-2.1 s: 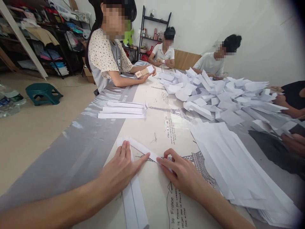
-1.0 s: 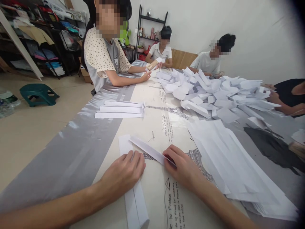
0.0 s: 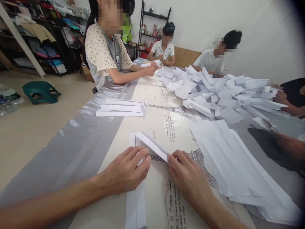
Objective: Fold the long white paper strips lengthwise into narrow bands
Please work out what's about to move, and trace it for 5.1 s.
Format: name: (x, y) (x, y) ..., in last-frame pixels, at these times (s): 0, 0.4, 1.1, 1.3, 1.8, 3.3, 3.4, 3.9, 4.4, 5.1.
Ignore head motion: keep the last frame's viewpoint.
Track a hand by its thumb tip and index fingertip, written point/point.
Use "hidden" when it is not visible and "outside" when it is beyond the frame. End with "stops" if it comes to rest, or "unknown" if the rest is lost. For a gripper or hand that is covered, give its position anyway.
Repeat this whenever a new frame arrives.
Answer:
folded white paper band with curled end: (136, 178) (136, 179) (131, 170) (130, 170) (137, 169) stops
folded white paper band: (165, 157) (161, 164) (172, 149) (163, 161) (154, 176) stops
left hand: (146, 164)/(149, 160) (148, 166)/(151, 156) (137, 149)/(135, 152) (137, 146)/(134, 150) (144, 155)/(143, 146) (149, 154)/(150, 143) (149, 155)/(151, 139) (148, 154)/(150, 138) (150, 155)/(152, 139) (147, 154)/(151, 153)
right hand: (176, 160)/(171, 165) (163, 170)/(159, 167) (180, 156)/(167, 154) (173, 161)/(161, 160) (160, 176)/(149, 181) (156, 154)/(149, 142) (155, 154)/(148, 139) stops

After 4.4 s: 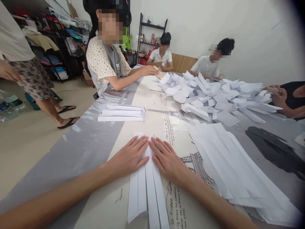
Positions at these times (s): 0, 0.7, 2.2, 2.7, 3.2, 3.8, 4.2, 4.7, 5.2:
folded white paper band: (153, 178) (153, 180) (154, 181) (153, 180) (153, 181) (152, 178) (151, 176) (149, 166) (149, 167)
left hand: (150, 158)/(152, 143) (148, 157)/(152, 156) (149, 157)/(153, 155) (149, 156)/(156, 143) (150, 156)/(155, 144) (150, 156)/(152, 146) (149, 156)/(152, 148) (147, 149)/(149, 139) (147, 148)/(149, 139)
right hand: (153, 157)/(148, 141) (153, 156)/(149, 142) (155, 150)/(153, 138) (155, 150)/(152, 141) (160, 191)/(155, 179) (158, 182)/(153, 174) (159, 184)/(152, 173) (148, 223)/(144, 210) (151, 213)/(145, 213)

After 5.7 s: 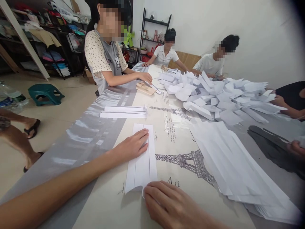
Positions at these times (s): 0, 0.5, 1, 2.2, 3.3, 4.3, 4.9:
folded white paper band: (150, 162) (150, 162) (150, 161) (149, 158) (150, 155) stops
left hand: (148, 144)/(150, 136) (148, 144)/(150, 134) (148, 143)/(150, 134) (148, 144)/(150, 135) (150, 183)/(147, 175) (148, 185)/(151, 174) (151, 194)/(152, 174)
right hand: (152, 201)/(146, 205) (153, 197)/(145, 197) (153, 197)/(145, 202) (146, 186)/(144, 188) (148, 189)/(154, 176) (161, 187)/(159, 180) (161, 188)/(163, 192)

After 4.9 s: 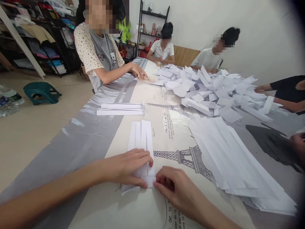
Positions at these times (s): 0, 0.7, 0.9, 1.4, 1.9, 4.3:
folded white paper band: (146, 151) (147, 151) (147, 151) (146, 151) (146, 152) (165, 153)
left hand: (148, 190)/(150, 171) (153, 188)/(149, 172) (152, 187)/(149, 172) (152, 189)/(148, 172) (152, 189)/(148, 173) (130, 137)/(141, 135)
right hand: (159, 184)/(161, 188) (158, 182)/(161, 188) (161, 183)/(159, 191) (162, 195)/(155, 193) (158, 193)/(153, 191) unknown

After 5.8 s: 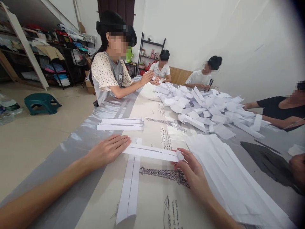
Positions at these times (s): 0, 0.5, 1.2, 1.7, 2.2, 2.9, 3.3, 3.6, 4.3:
folded white paper band with curled end: (131, 177) (131, 177) (131, 177) (131, 177) (131, 177) (137, 181) (137, 182) (139, 184) (138, 186)
folded white paper band: (149, 152) (149, 159) (135, 141) (119, 132) (119, 127) (121, 129) stops
long white paper strip: hidden hidden hidden (219, 171) (219, 172) (210, 176) (159, 186) (163, 181) (162, 182)
left hand: (121, 147)/(134, 143) (123, 156)/(140, 154) (112, 143)/(125, 139) (105, 138)/(108, 134) (107, 135)/(111, 129) (135, 167)/(143, 158) (139, 172)/(140, 161) (141, 176)/(147, 158) (142, 178)/(151, 161)
right hand: (180, 159)/(178, 151) (179, 156)/(176, 154) (178, 157)/(176, 153) (176, 160)/(173, 156) (200, 155)/(205, 146) (205, 157)/(203, 152) (159, 197)/(150, 185) (165, 184)/(157, 179) (167, 192)/(160, 168)

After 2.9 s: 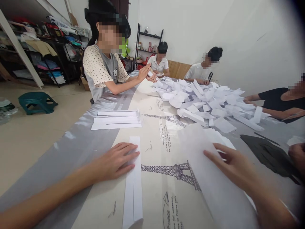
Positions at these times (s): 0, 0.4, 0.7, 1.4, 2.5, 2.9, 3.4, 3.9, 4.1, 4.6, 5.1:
long white paper strip: (210, 170) (157, 183) (161, 178) (159, 180) (154, 180) (153, 181) (153, 185) (154, 188) (155, 190) (154, 190) (151, 183)
left hand: (132, 165)/(140, 155) (136, 170)/(138, 159) (139, 174)/(144, 155) (139, 175)/(148, 158) (138, 168)/(145, 158) (138, 168)/(145, 161) (136, 171)/(146, 165) (139, 172)/(149, 163) (141, 171)/(149, 160) (146, 161)/(149, 149) (148, 162)/(150, 145)
right hand: (204, 152)/(202, 147) (157, 194)/(148, 182) (164, 181)/(155, 176) (165, 189)/(157, 165) (159, 192)/(148, 168) (159, 192)/(149, 175) (154, 183)/(147, 160) (153, 184)/(146, 161) (153, 184)/(146, 161) (154, 184)/(146, 163) (155, 184)/(147, 165)

